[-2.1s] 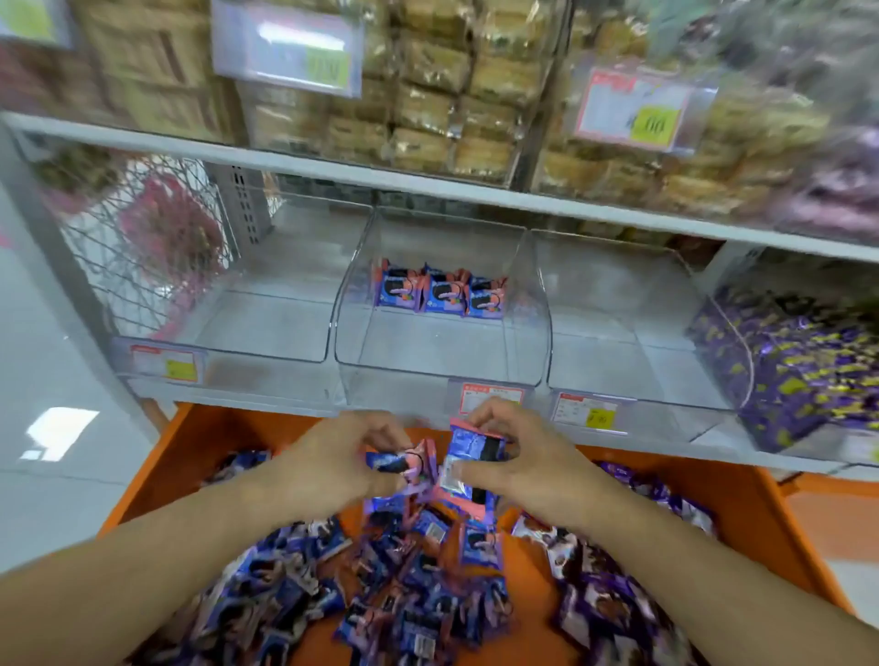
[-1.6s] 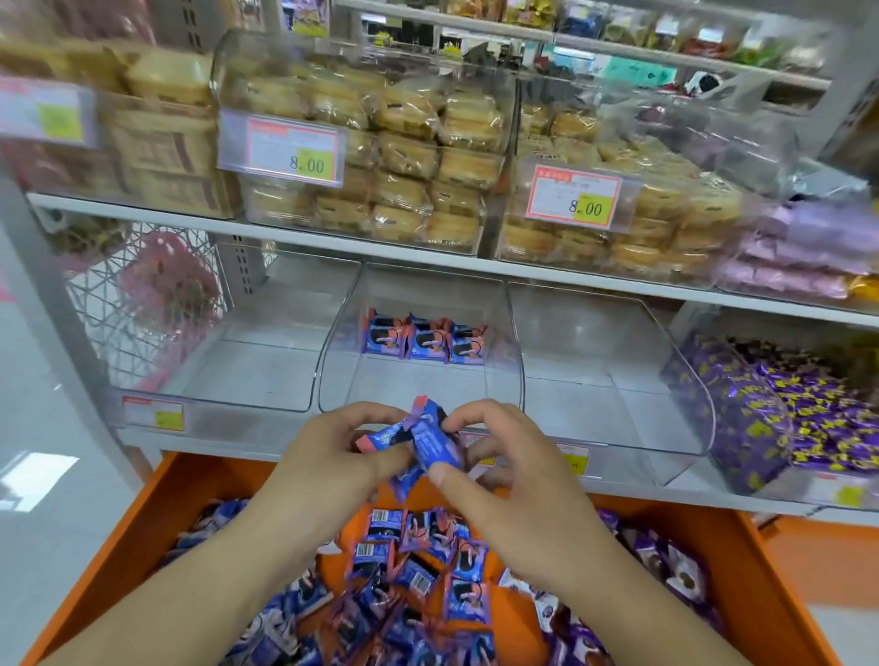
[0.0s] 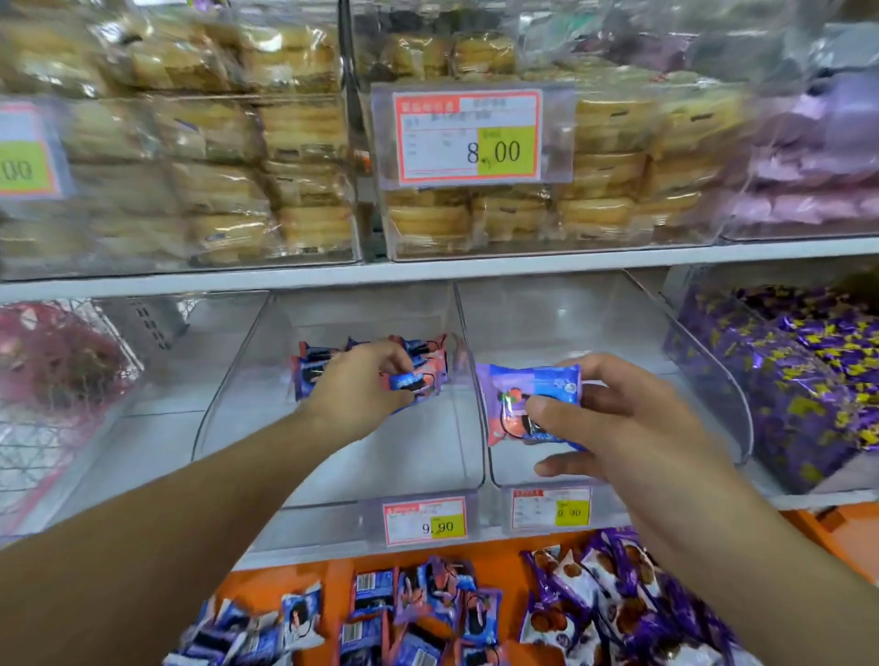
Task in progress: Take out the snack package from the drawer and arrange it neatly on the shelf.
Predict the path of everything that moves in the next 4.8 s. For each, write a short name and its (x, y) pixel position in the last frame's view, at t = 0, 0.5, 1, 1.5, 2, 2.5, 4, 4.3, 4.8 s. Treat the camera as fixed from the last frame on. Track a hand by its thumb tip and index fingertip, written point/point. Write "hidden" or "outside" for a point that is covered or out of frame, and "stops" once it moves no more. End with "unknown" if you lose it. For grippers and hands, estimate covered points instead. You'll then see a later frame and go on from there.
blue and pink cookie packet: (530, 402) (523, 407) (404, 473) (385, 464) (355, 385) (367, 382) stops
blue and pink cookie packet: hidden hidden hidden hidden hidden hidden outside (348, 643) (251, 576)
blue and pink cookie packet: (481, 656) (481, 656) (481, 656) hidden hidden hidden outside (421, 646) (372, 564)
left hand: (410, 396)/(410, 376) (410, 383)/(411, 357) (379, 467)/(395, 424) (258, 469)/(256, 381) (234, 478)/(191, 376) (231, 476)/(197, 378) outside (345, 665)/(338, 620) (252, 628)/(237, 573)
right hand: (531, 404)/(539, 391) (528, 408)/(536, 386) (408, 484)/(412, 421) (404, 486)/(408, 455) (368, 385)/(352, 374) (384, 389)/(369, 369) outside outside/(422, 630) (374, 611)/(361, 556)

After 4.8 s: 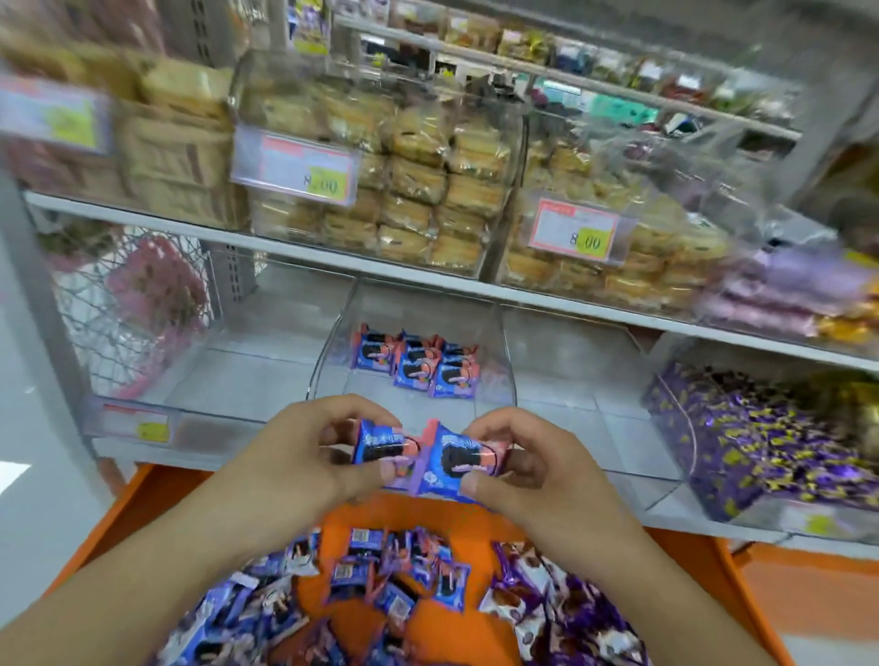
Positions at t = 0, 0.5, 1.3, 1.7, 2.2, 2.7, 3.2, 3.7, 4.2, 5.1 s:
blue and pink cookie packet: (389, 450) (313, 378) (318, 375) (371, 372) stops
blue and pink cookie packet: (457, 463) (393, 366) (367, 354) hidden hidden hidden (374, 359) (374, 359) (374, 359) hidden
blue and pink cookie packet: hidden hidden hidden hidden hidden hidden (326, 650) (333, 659) (369, 562) (416, 439)
blue and pink cookie packet: hidden hidden hidden hidden hidden hidden hidden (398, 659) (416, 583) (487, 446)
left hand: (397, 473)/(400, 438) (321, 390)/(316, 367) (329, 384)/(321, 360) (331, 385)/(323, 332) (317, 390)/(321, 331) (341, 439)/(357, 391) (318, 651)/(339, 624) outside/(337, 627) (376, 592)/(376, 556) (430, 468)/(420, 409)
right hand: (465, 482)/(466, 448) (401, 380)/(399, 362) (385, 355)/(374, 335) (381, 385)/(377, 360) (371, 373)/(371, 362) (366, 431)/(369, 401) outside/(414, 660) outside/(393, 650) (428, 610)/(432, 584) (494, 436)/(492, 417)

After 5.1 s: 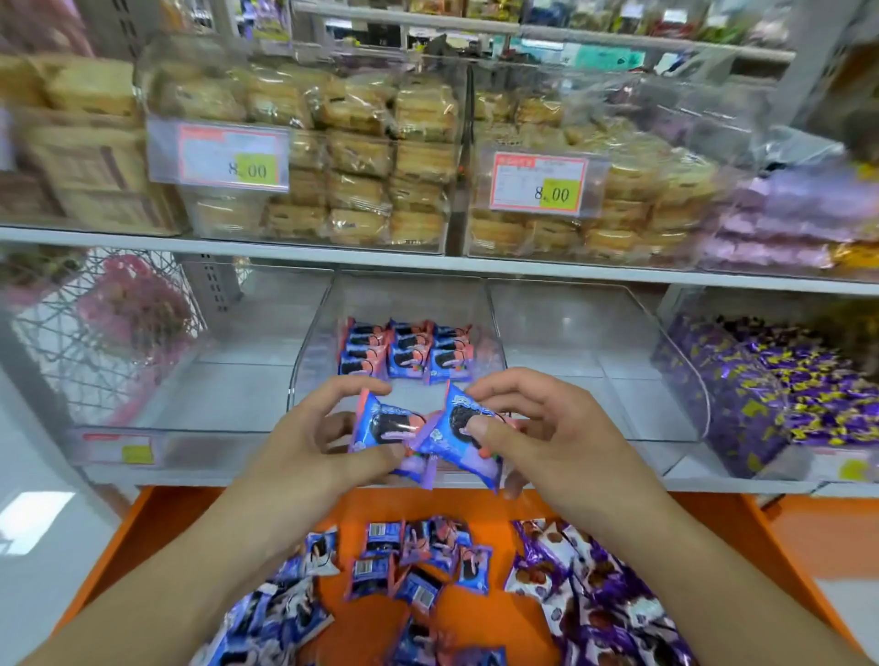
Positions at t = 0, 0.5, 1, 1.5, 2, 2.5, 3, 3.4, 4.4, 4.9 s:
blue and pink cookie packet: (391, 434) (419, 368) (412, 367) hidden hidden hidden hidden hidden (402, 375) (402, 375)
blue and pink cookie packet: (464, 433) (508, 396) (514, 393) (500, 391) (460, 362) (459, 368) (452, 373) stops
blue and pink cookie packet: (371, 574) (371, 574) (371, 574) (371, 574) (371, 574) (371, 574) (371, 574) (371, 574) (377, 578) (382, 543)
left hand: (409, 462)/(394, 401) (423, 387)/(415, 352) (400, 382)/(406, 358) (497, 389)/(505, 361) (459, 380)/(458, 355) (460, 376)/(460, 354) (442, 379)/(452, 349) (449, 426)/(455, 402) (372, 585)/(380, 560) unknown
right hand: (474, 421)/(470, 401) (520, 394)/(517, 377) (524, 383)/(525, 373) (507, 391)/(513, 359) (513, 405)/(494, 361) (515, 403)/(494, 362) (515, 408)/(495, 365) (515, 442)/(494, 416) (464, 601)/(474, 557) (443, 571)/(436, 526)

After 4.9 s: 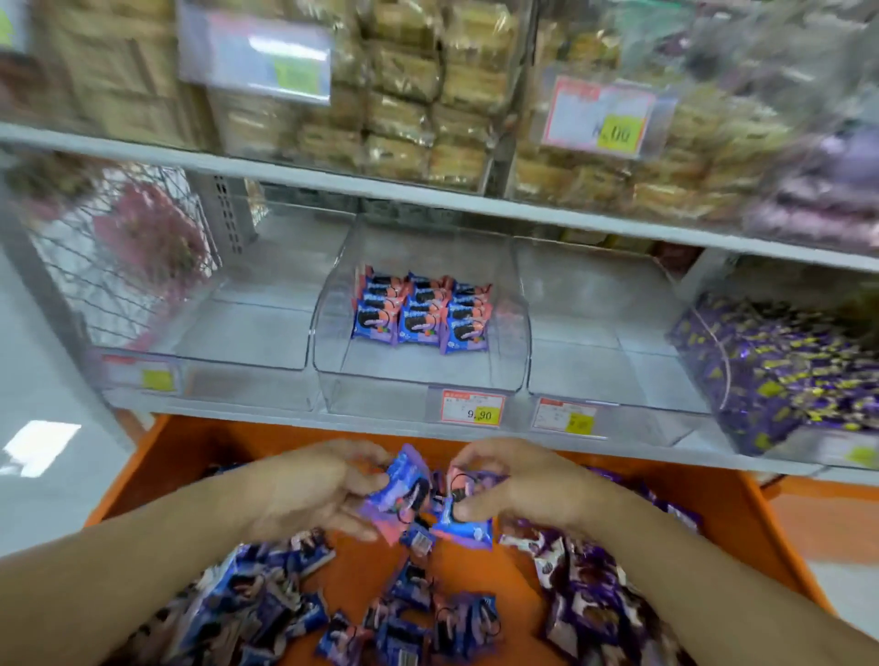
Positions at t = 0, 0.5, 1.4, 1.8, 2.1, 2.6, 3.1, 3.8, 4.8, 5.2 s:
blue and pink cookie packet: (391, 484) (424, 394) (463, 326) (474, 343) (473, 343) (470, 346) stops
blue and pink cookie packet: (467, 505) (493, 426) (548, 339) (560, 340) (549, 343) (507, 337) (421, 333) stops
blue and pink cookie packet: hidden hidden hidden hidden hidden hidden hidden hidden (416, 580) (410, 562)
blue and pink cookie packet: (482, 621) hidden hidden hidden hidden hidden hidden hidden (477, 621) (483, 575)
right hand: (454, 513)/(449, 472) (484, 434)/(477, 367) (546, 354)/(554, 318) (558, 353)/(568, 322) (548, 357)/(556, 326) (510, 350)/(527, 315) (521, 356)/(515, 308) (522, 366)/(515, 313) (492, 625)/(473, 578) (489, 596)/(489, 565)

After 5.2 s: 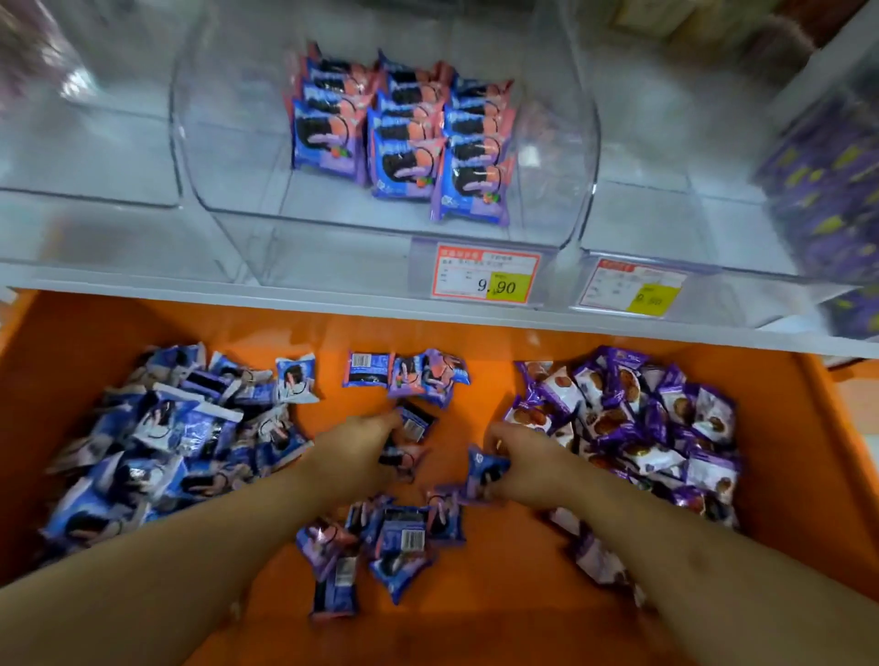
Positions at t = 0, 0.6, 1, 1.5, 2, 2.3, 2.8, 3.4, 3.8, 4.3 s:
blue and pink cookie packet: (400, 459) (336, 304) (287, 233) (147, 102) (118, 80) (126, 78) (218, 14) (342, 144) (314, 185) (327, 187)
blue and pink cookie packet: (485, 471) (507, 301) (511, 242) (390, 103) (336, 141) (330, 137) (327, 143) (324, 151) stops
left hand: (407, 478)/(407, 437) (365, 363)/(349, 260) (340, 274)/(289, 210) (170, 121)/(126, 62) (109, 95)/(88, 52) (122, 103)/(92, 47) (186, 38)/(186, 30) (173, 137)/outside (162, 114)/outside (165, 130)/outside
right hand: (492, 492)/(493, 461) (526, 360)/(555, 272) (528, 280)/(552, 150) (415, 144)/(419, 70) (336, 154)/(325, 141) (328, 146)/(320, 138) (237, 104)/(289, 106) (374, 159)/(362, 128) (327, 179)/(323, 162) (349, 167)/(355, 110)

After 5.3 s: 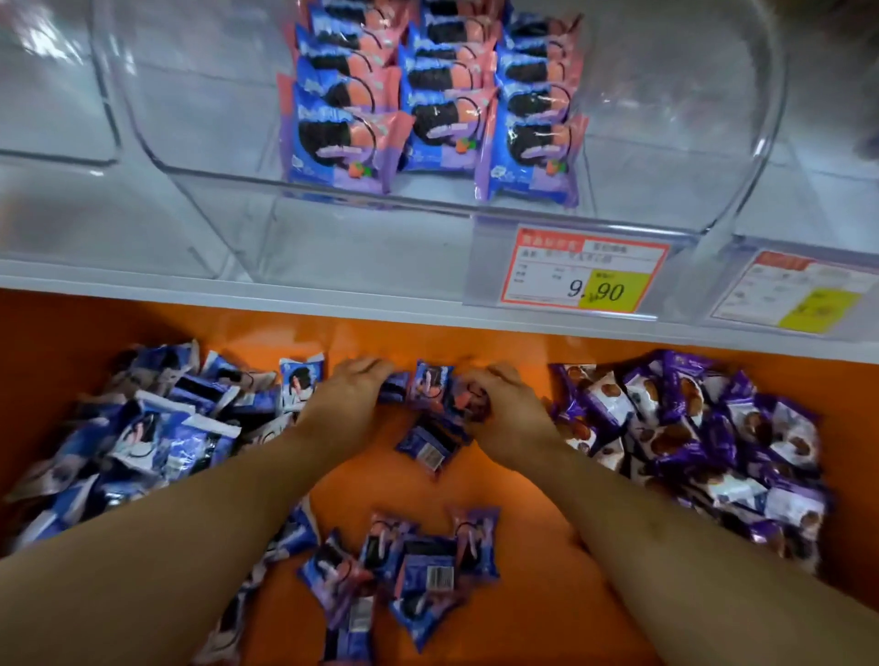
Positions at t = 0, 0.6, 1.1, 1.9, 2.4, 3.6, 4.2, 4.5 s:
blue and pink cookie packet: (393, 387) (399, 443) (413, 264) hidden outside outside (528, 36) (557, 158)
blue and pink cookie packet: (468, 398) (518, 464) hidden hidden hidden (436, 127) hidden hidden
left hand: (377, 412)/(395, 368) (393, 460)/(403, 444) unknown
right hand: (463, 431)/(453, 388) (505, 459)/(512, 421) unknown

